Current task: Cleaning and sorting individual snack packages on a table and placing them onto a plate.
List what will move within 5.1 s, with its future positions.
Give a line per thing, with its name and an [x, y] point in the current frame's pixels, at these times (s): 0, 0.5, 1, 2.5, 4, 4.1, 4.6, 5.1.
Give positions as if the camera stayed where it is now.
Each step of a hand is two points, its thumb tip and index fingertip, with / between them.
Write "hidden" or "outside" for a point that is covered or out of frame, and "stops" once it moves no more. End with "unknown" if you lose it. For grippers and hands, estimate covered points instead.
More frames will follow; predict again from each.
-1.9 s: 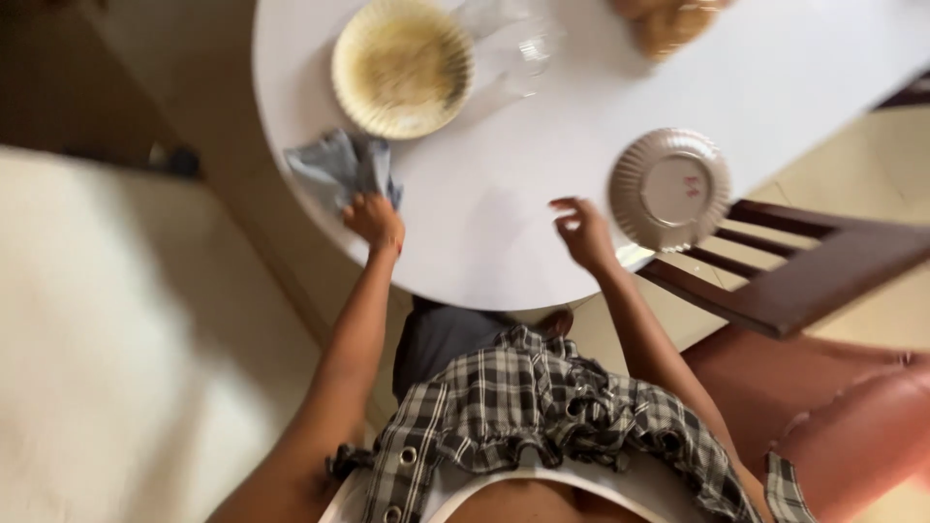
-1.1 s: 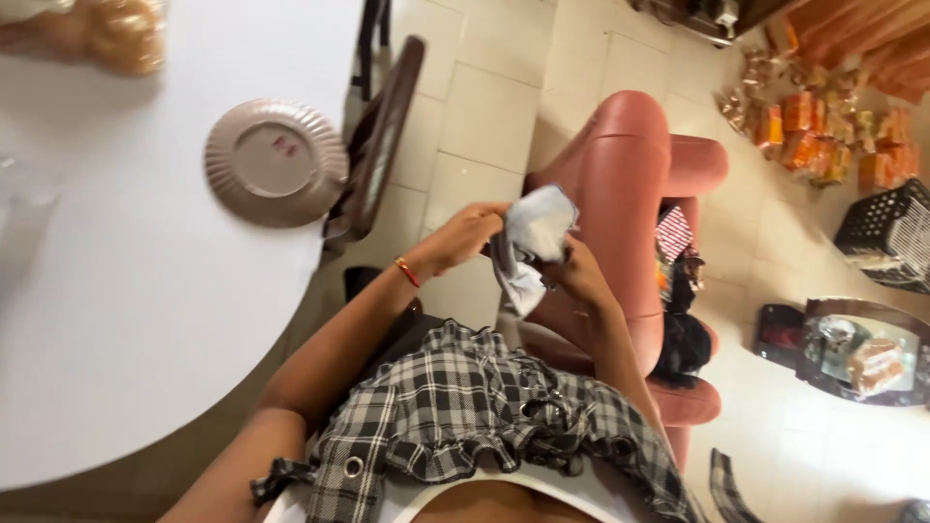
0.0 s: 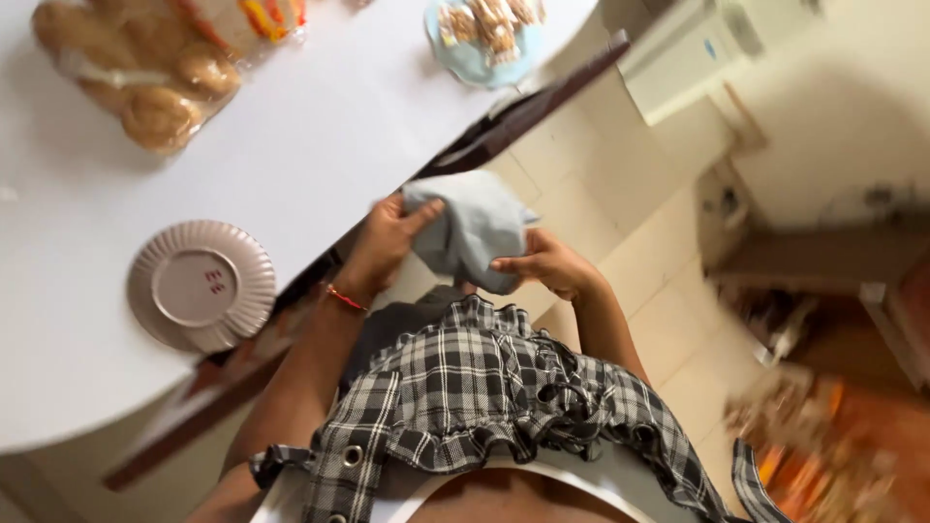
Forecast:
grey cloth: [469, 228] [418, 90] [461, 15] outside outside [457, 2] outside outside
left hand: [443, 210]/[454, 211] [346, 97]/[362, 121] outside outside outside outside outside outside
right hand: [495, 265]/[491, 252] [484, 47]/[470, 3] [471, 6]/outside outside outside outside outside outside

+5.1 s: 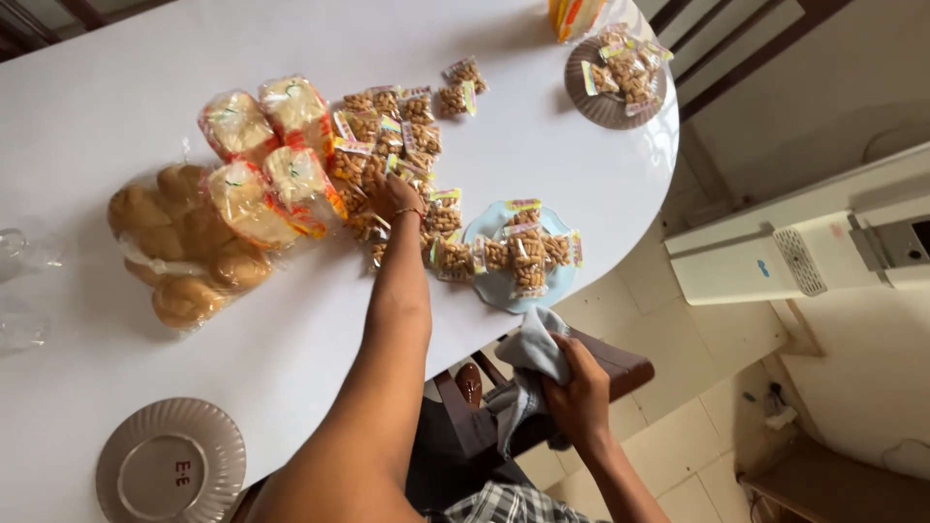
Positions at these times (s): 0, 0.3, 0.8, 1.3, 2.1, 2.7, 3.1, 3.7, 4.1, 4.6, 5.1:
grey cloth: [529, 370] [510, 366] [487, 367] [423, 352] [429, 362] [422, 345] [413, 437] [451, 415] [450, 374] [388, 410] [427, 407]
small snack packet with yellow label: [407, 177] [382, 187] [364, 355] [379, 392] [393, 369] [381, 352] [371, 341] [398, 388] [392, 346] [386, 306] [409, 358]
left hand: [391, 175]/[387, 176] [403, 199]/[389, 202] [305, 343]/[356, 305] [377, 422]/[398, 334] [363, 362]/[375, 278] [332, 340]/[397, 296] [289, 345]/[372, 301] [381, 399]/[431, 329] [402, 365]/[430, 295] [343, 316]/[395, 289] [378, 359]/[433, 313]
right hand: [541, 365]/[550, 334] [524, 363]/[531, 329] [499, 375]/[509, 313] [418, 345]/[416, 299] [440, 359]/[436, 320] [437, 331]/[420, 297] [430, 440]/[431, 383] [435, 372]/[434, 367] [442, 353]/[453, 318] [396, 420]/[386, 372] [428, 403]/[401, 374]

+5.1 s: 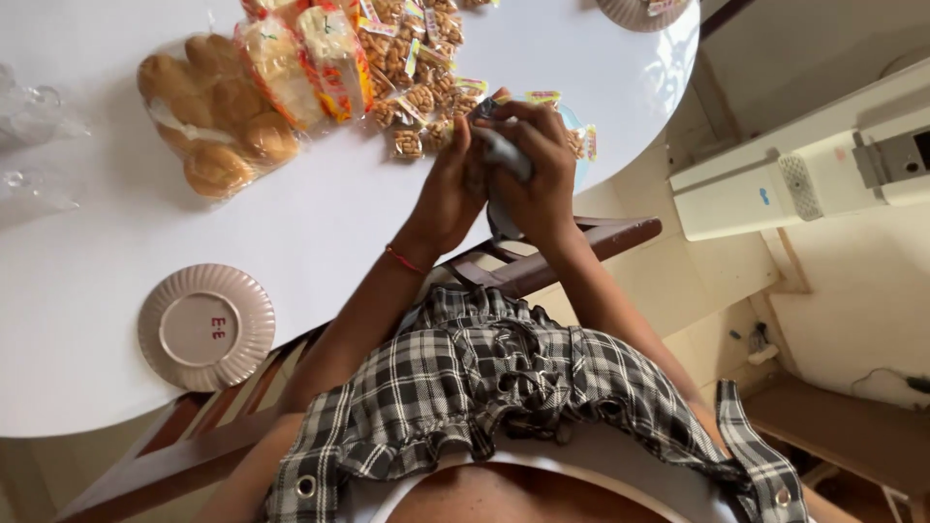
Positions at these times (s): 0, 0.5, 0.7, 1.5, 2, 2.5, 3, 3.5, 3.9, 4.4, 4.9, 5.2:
grey cloth: [503, 163] [517, 167] [493, 175] [472, 195] [478, 186] [528, 201] [497, 164] [480, 169] [516, 181] [566, 176] [479, 200] [464, 228]
small snack packet with yellow label: [481, 134] [479, 154] [474, 144] [458, 112] [466, 106] [484, 150] [479, 124] [474, 98] [525, 123] [566, 178] [473, 194] [423, 224]
left hand: [459, 120]/[505, 96] [439, 144]/[471, 164] [456, 131]/[511, 131] [410, 130]/[479, 135] [422, 115]/[447, 69] [461, 140]/[500, 135] [496, 139]/[504, 92] [450, 114]/[462, 72] [506, 128]/[510, 84] [508, 151]/[546, 110] [448, 202]/[460, 159] [422, 228]/[434, 197]
right hand: [501, 165]/[486, 121] [522, 160]/[507, 121] [488, 187]/[476, 147] [465, 184]/[483, 119] [467, 162]/[488, 114] [518, 155]/[510, 160] [503, 136]/[526, 91] [473, 164]/[492, 110] [521, 160]/[529, 128] [594, 107]/[573, 107] [483, 216]/[488, 174] [426, 266]/[428, 204]

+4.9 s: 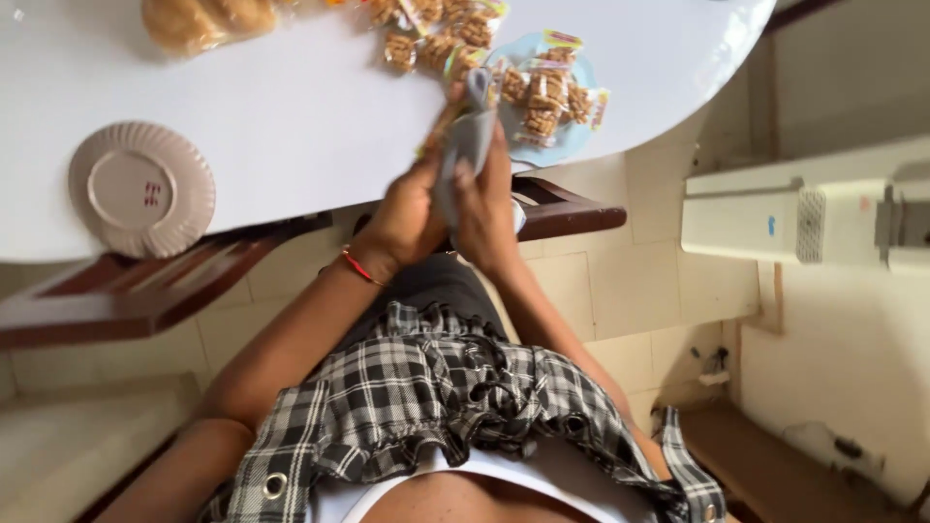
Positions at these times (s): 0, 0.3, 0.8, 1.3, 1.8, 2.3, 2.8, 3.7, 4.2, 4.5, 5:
grey cloth: [466, 145] [440, 171] [377, 142] [271, 155] [370, 196] [419, 198] [419, 196] [572, 205] [611, 214] [582, 212] [561, 205]
small snack packet with yellow label: [443, 128] [391, 149] [298, 94] [244, 133] [208, 160] [227, 148] [225, 151] [145, 169] stops
left hand: [427, 135]/[457, 92] [397, 157]/[423, 128] [294, 98]/[330, 46] [257, 156]/[312, 144] [212, 136]/[273, 148] [223, 137]/[225, 139] [216, 150]/[213, 156] [402, 146]/[409, 134] [434, 161]/[435, 149] [468, 77]/[471, 73] [529, 11]/[535, 1]
right hand: [465, 163]/[486, 119] [387, 200]/[408, 132] [369, 143]/[374, 113] [255, 158]/[280, 107] [383, 135]/[376, 151] [447, 146]/[433, 157] [453, 145]/[439, 156] [645, 164]/[627, 155] [683, 175]/[659, 169] [630, 174]/[623, 180] [595, 192]/[600, 191]

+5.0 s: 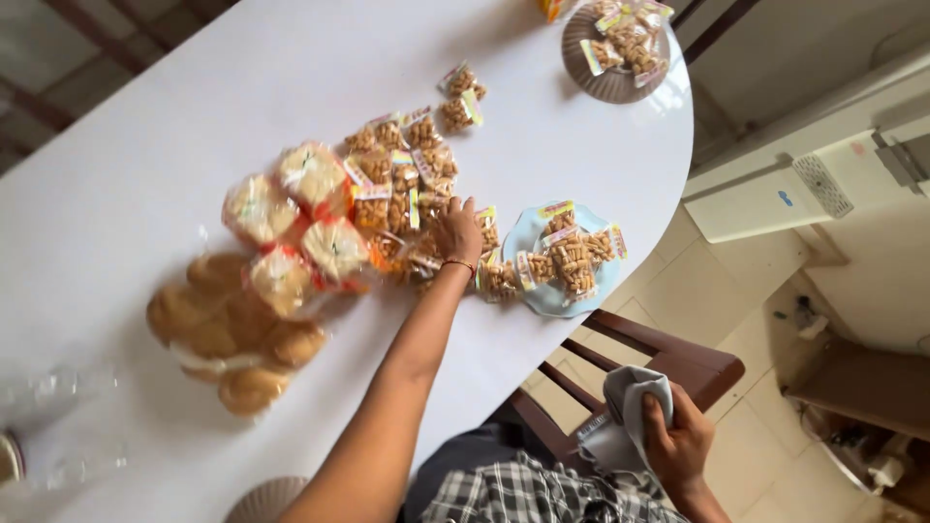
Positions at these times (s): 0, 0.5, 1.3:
grey cloth: [625, 418] [617, 416] [645, 475]
small snack packet with yellow label: [484, 231] [492, 224] [532, 436]
left hand: [473, 213]/[473, 202] [492, 221]/[486, 222] [509, 407]/[532, 371]
right hand: [650, 393]/[650, 379] [638, 394]/[638, 378] [712, 477]/[715, 417]

